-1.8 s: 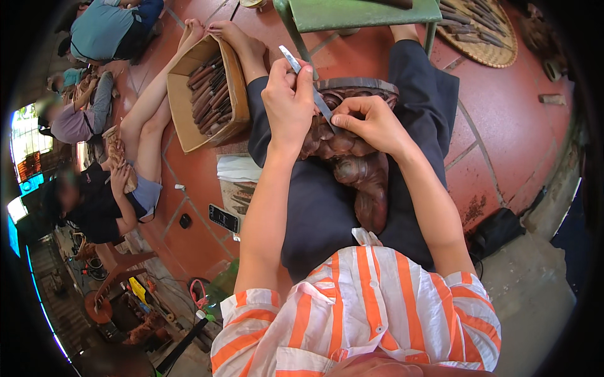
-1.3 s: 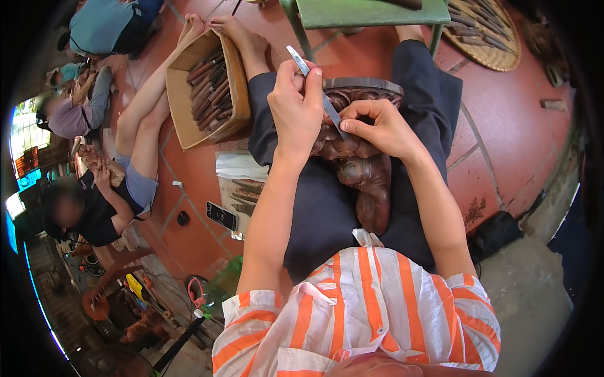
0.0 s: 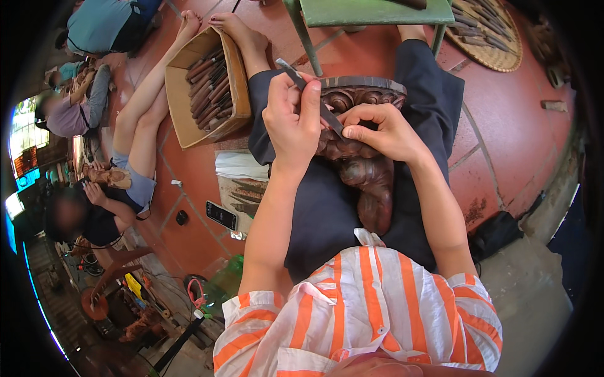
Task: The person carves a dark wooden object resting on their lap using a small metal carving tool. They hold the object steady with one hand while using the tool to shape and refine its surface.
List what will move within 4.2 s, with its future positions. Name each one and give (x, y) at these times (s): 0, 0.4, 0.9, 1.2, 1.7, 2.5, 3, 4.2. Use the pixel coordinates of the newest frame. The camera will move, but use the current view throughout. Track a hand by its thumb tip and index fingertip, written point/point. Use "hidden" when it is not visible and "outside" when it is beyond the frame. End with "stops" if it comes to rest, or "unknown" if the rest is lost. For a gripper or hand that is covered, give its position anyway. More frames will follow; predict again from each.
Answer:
flat metal carving chisel: (311, 97) (306, 93) (310, 90) (423, 103) (446, 182) (451, 175) (449, 173) (447, 170)
left hand: (314, 80)/(307, 80) (311, 82)/(303, 79) (319, 87)/(313, 78) (347, 159)/(349, 129) (291, 129)/(277, 108) (320, 85)/(308, 80) (339, 84)/(315, 79) (381, 87)/(352, 77)
right hand: (343, 131)/(342, 128) (340, 127)/(342, 125) (346, 121)/(345, 119) (419, 128)/(416, 130) (415, 176)/(417, 179) (430, 163)/(424, 167) (426, 161)/(422, 165) (426, 147)/(416, 150)

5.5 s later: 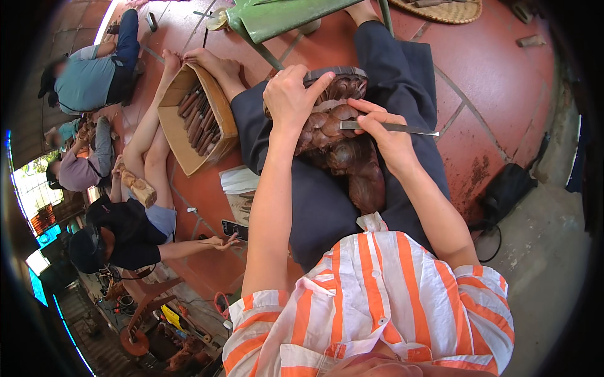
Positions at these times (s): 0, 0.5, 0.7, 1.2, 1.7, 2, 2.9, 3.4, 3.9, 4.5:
flat metal carving chisel: (389, 127) (392, 127) (395, 129) (388, 131) (388, 132) (387, 128) (387, 114) (387, 108) (385, 100) (386, 101)
right hand: (361, 121)/(355, 133) (361, 121)/(356, 133) (361, 123)/(358, 135) (359, 124)/(356, 133) (361, 125)/(358, 134) (359, 125)/(357, 134) (361, 118)/(358, 127) (360, 114)/(356, 120) (356, 111)/(357, 118) (357, 111)/(348, 106)

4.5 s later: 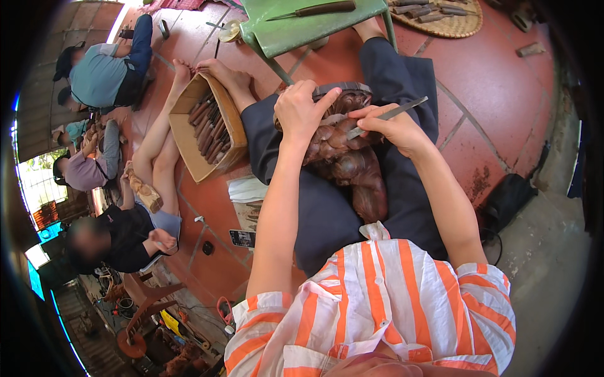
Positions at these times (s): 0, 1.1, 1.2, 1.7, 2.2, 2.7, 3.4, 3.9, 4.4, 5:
flat metal carving chisel: (388, 115) (394, 128) (391, 131) (396, 118) (381, 96) (380, 97) (378, 93) (383, 99) (383, 101) (386, 116)
right hand: (361, 124)/(352, 120) (366, 129)/(362, 138) (365, 129)/(361, 137) (368, 126)/(364, 129) (357, 126)/(358, 127) (356, 125)/(355, 126) (354, 123)/(352, 124) (357, 130)/(359, 129) stops

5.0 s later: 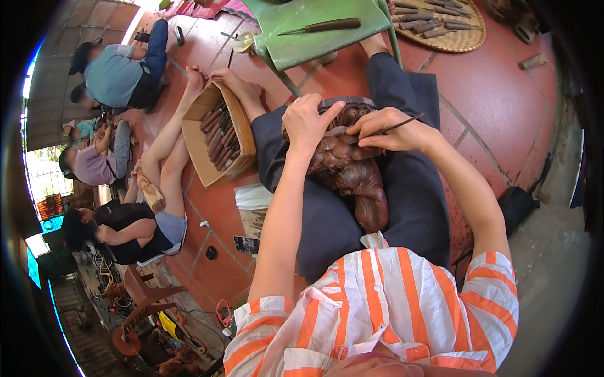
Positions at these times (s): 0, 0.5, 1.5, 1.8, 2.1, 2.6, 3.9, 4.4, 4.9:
flat metal carving chisel: (388, 129) (410, 115) (404, 115) (404, 114) (403, 114) (403, 115) hidden (403, 114) (407, 118)
right hand: (363, 147)/(360, 139) (392, 100)/(381, 99) (388, 98)/(382, 104) stops

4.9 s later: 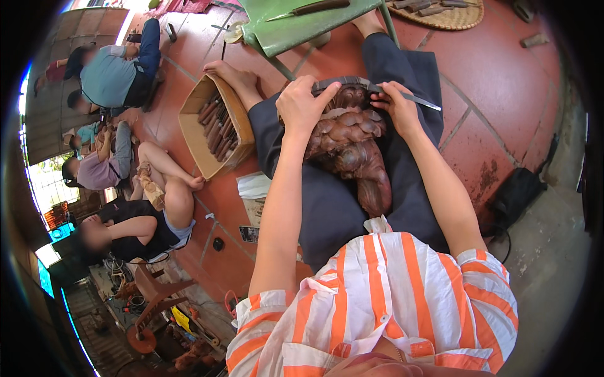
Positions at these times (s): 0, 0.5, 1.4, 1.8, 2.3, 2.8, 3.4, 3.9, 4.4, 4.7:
flat metal carving chisel: (406, 96) (395, 151) (387, 147) (392, 147) (387, 140) (391, 146) (393, 148) (387, 148) (391, 151) (392, 152)
right hand: (384, 83)/(382, 91) (368, 138)/(368, 133) (361, 137)/(364, 141) (365, 137)/(366, 139) (362, 136)/(362, 137) (365, 138)/(364, 139) (367, 141)/(368, 140) stops

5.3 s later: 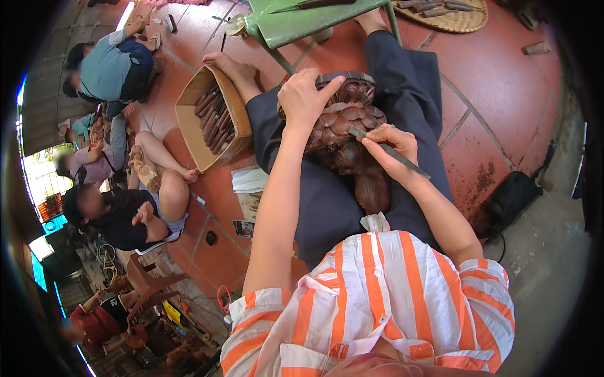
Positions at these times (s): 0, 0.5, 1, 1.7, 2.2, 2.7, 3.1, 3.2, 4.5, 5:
flat metal carving chisel: (390, 151) (389, 149) (392, 152) (392, 153) (402, 147) (386, 153) (387, 160) (386, 157) (426, 151) (417, 162)
left hand: (341, 79)/(316, 84) (340, 79)/(314, 85) (342, 80)/(315, 84) (342, 79)/(316, 84) (340, 80)/(316, 83) (339, 79)/(315, 81) (339, 79)/(315, 82) (340, 79)/(316, 82) (329, 75)/(307, 79) (360, 71)/(329, 72)
right hand: (366, 142)/(369, 140) (365, 138)/(368, 136) (368, 142)/(371, 140) (368, 141)/(371, 139) (385, 138)/(381, 130) (371, 140)/(365, 133) (374, 146)/(369, 139) (371, 143)/(367, 136) (407, 140)/(407, 145) (398, 144)/(400, 146)

